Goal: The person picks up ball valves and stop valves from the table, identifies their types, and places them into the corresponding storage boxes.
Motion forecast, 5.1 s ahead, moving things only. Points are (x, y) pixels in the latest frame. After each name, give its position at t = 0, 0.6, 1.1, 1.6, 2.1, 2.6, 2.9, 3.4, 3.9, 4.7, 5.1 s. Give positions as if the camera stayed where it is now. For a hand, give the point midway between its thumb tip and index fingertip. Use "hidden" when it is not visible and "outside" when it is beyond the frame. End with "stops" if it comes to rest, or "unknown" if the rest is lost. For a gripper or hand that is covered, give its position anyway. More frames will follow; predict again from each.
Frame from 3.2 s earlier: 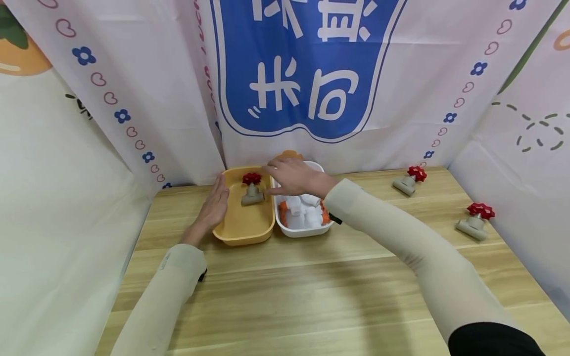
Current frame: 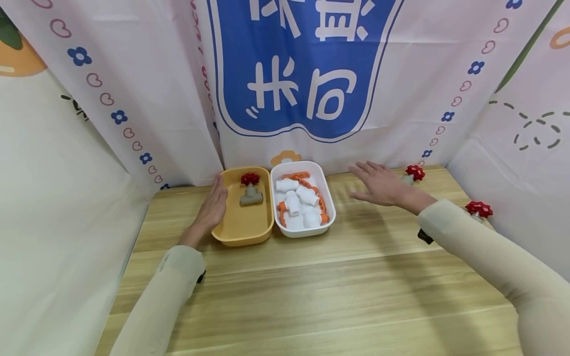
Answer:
right hand: (340, 181) (362, 183) (373, 183) (382, 183) (385, 184) (386, 184) (387, 185) (388, 186) (389, 186) (388, 190) (387, 192)

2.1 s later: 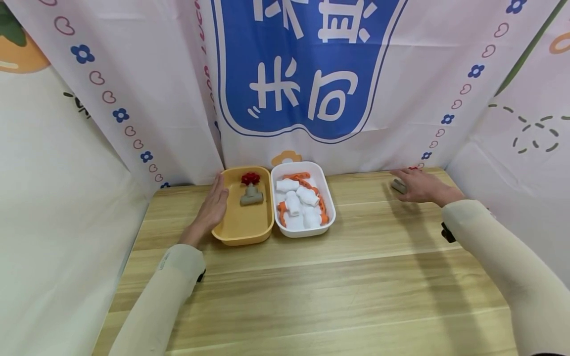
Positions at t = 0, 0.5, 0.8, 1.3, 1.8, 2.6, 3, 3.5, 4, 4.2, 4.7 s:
gray stop valve with red handwheel: (403, 184) (406, 182) (407, 182) (406, 181) (407, 180) (404, 182) (403, 183) (402, 181) (397, 178) (394, 177) (382, 172)
right hand: (385, 185) (386, 186) (386, 186) (388, 187) (389, 187) (388, 191) (387, 193) (387, 189) (378, 183) (378, 184) (363, 180)

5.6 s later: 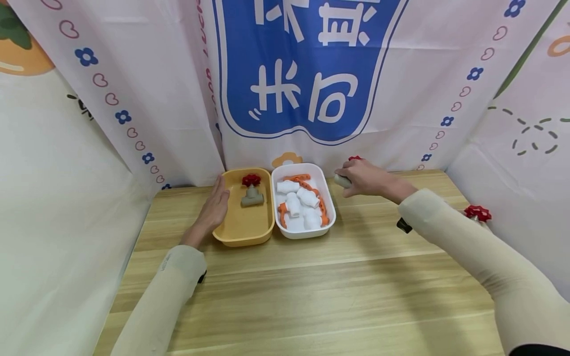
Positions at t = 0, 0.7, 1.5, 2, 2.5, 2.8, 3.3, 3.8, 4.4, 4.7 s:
gray stop valve with red handwheel: (348, 176) (323, 177) (294, 184) (278, 189) (265, 194) (260, 197) (256, 204) (253, 211) (257, 222) (257, 222)
right hand: (331, 184) (306, 189) (282, 196) (267, 201) (256, 205) (250, 209) (245, 214) (241, 219) (237, 222) (234, 220)

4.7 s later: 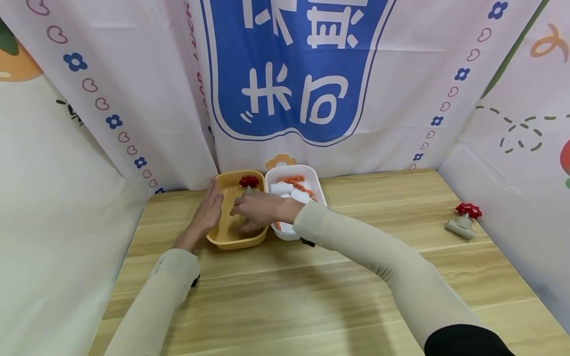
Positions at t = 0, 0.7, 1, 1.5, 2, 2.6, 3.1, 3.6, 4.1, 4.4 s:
right hand: (228, 222) (241, 215) (249, 214) (263, 209) (281, 203) (298, 202) (318, 204) (336, 202) (355, 200) (369, 201)

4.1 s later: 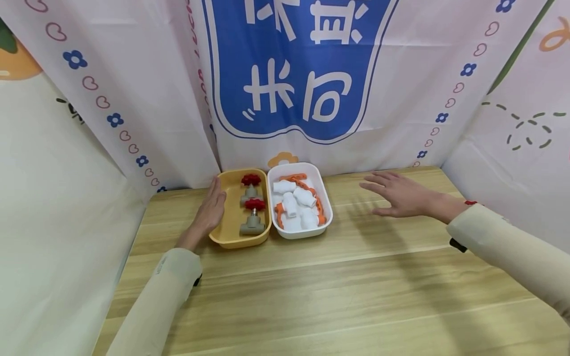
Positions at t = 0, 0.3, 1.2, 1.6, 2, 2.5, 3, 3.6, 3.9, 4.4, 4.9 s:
gray stop valve with red handwheel: (470, 204) (470, 204) (470, 204) (470, 204) (470, 204) (470, 204) (457, 221) (457, 221) (446, 217) (442, 215) (437, 213)
right hand: (359, 198) (372, 200) (409, 212) (424, 219) (439, 224) (449, 229) (454, 229) (446, 226) (438, 222) (432, 221) (425, 220)

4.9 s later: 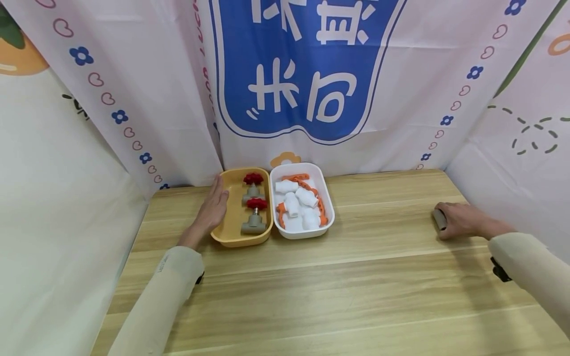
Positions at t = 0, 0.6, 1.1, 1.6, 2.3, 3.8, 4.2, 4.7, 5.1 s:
gray stop valve with red handwheel: (444, 219) (437, 214) (431, 209) (424, 205) (410, 197) (366, 185) (347, 188) (326, 188) (309, 188)
right hand: (428, 223) (421, 218) (416, 213) (407, 210) (393, 200) (349, 190) (331, 193) (310, 193) (294, 194)

